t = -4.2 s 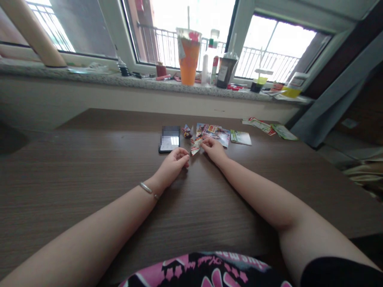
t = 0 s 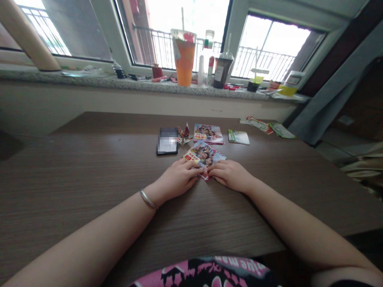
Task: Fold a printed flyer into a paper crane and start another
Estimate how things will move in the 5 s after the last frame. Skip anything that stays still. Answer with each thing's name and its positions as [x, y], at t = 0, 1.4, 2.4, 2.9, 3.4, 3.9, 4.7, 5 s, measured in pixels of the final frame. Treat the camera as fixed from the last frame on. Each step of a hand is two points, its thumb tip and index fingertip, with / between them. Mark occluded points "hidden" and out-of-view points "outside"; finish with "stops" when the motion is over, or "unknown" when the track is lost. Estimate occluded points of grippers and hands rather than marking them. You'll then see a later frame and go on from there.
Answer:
square printed flyer sheet: [204, 158] [208, 181] [208, 184] [207, 184] [206, 183] [205, 184] [201, 184] [201, 183]
left hand: [197, 178]/[206, 174] [199, 183]/[204, 171] [202, 183]/[209, 176] [201, 184]/[208, 176] [199, 179]/[206, 174] [199, 179]/[207, 173] [197, 177]/[197, 168] [198, 175]/[195, 169]
right hand: [213, 177]/[206, 178] [223, 179]/[223, 182] [214, 171]/[214, 172] [213, 173]/[213, 173] [214, 181]/[207, 173] [211, 179]/[204, 169] [209, 176]/[207, 171] [208, 175]/[206, 170]

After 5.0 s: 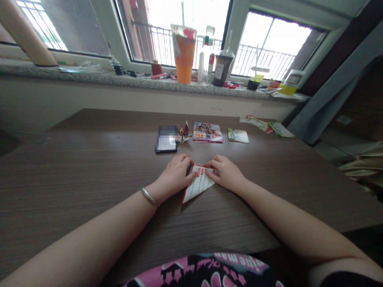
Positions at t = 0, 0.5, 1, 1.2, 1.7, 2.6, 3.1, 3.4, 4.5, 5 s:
square printed flyer sheet: [200, 180] [199, 183] [200, 181] [202, 177] [204, 173] [204, 176] [200, 185] [201, 188] [194, 180] [194, 176]
left hand: [196, 172]/[193, 166] [198, 172]/[194, 170] [201, 168]/[198, 160] [202, 167]/[200, 158] [201, 168]/[201, 168] [201, 171]/[198, 178] [203, 169]/[203, 171] [199, 171]/[197, 174] [189, 164]/[186, 167] [186, 162]/[184, 166]
right hand: [206, 173]/[205, 168] [204, 173]/[203, 168] [207, 169]/[206, 171] [209, 166]/[208, 168] [210, 165]/[211, 168] [208, 168]/[209, 170] [205, 172]/[206, 175] [205, 173]/[207, 175] [203, 182]/[200, 185] [204, 185]/[204, 186]

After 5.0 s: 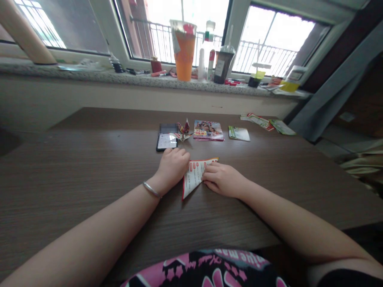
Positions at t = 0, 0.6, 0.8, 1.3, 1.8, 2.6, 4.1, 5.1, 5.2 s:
square printed flyer sheet: [195, 174] [195, 174] [197, 175] [204, 177] [204, 173] [200, 172] [200, 169] stops
left hand: [188, 160]/[185, 163] [188, 159]/[184, 163] [188, 160]/[185, 164] [199, 162]/[198, 165] [204, 164]/[203, 161] [202, 161]/[197, 163] [198, 179]/[204, 164] [200, 175]/[203, 166] [199, 175]/[202, 166]
right hand: [205, 182]/[205, 184] [207, 187]/[200, 182] [207, 177]/[202, 174] [209, 166]/[204, 159] [212, 161]/[210, 161] [211, 163]/[208, 160] [220, 176]/[215, 176] [209, 187]/[202, 186] [210, 185]/[204, 186]

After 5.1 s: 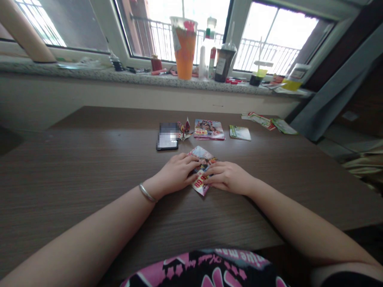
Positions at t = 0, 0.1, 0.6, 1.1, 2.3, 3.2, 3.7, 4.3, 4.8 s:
square printed flyer sheet: [203, 169] [203, 169] [203, 170] [205, 173] [212, 182] [211, 183] [208, 189] stops
left hand: [200, 175]/[204, 166] [200, 175]/[202, 166] [198, 174]/[200, 161] [197, 178]/[200, 163] [199, 178]/[207, 177] [202, 173]/[203, 167] [204, 177]/[198, 170] [204, 177]/[199, 170] [203, 176]/[198, 173]
right hand: [210, 186]/[203, 185] [211, 185]/[205, 186] [217, 183]/[214, 187] [221, 181]/[219, 185] [218, 170]/[215, 171] [214, 168]/[212, 168] [210, 172]/[208, 172] stops

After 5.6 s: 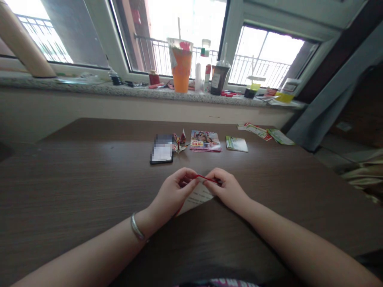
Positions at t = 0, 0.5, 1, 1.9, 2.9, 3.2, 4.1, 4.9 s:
square printed flyer sheet: [198, 195] [200, 194] [199, 191] [199, 189] [196, 188] [197, 187] [200, 178] [202, 183]
left hand: [201, 180]/[198, 180] [199, 182]/[198, 181] [200, 180]/[196, 182] [199, 179]/[196, 179] [197, 176]/[193, 179] [199, 176]/[194, 179] [200, 165]/[197, 168] [199, 169]/[196, 170]
right hand: [205, 182]/[206, 185] [208, 181]/[205, 181] [207, 181]/[204, 179] [206, 178]/[204, 179] [203, 177]/[199, 177] [204, 176]/[200, 176] [211, 168]/[208, 168] [212, 169]/[209, 169]

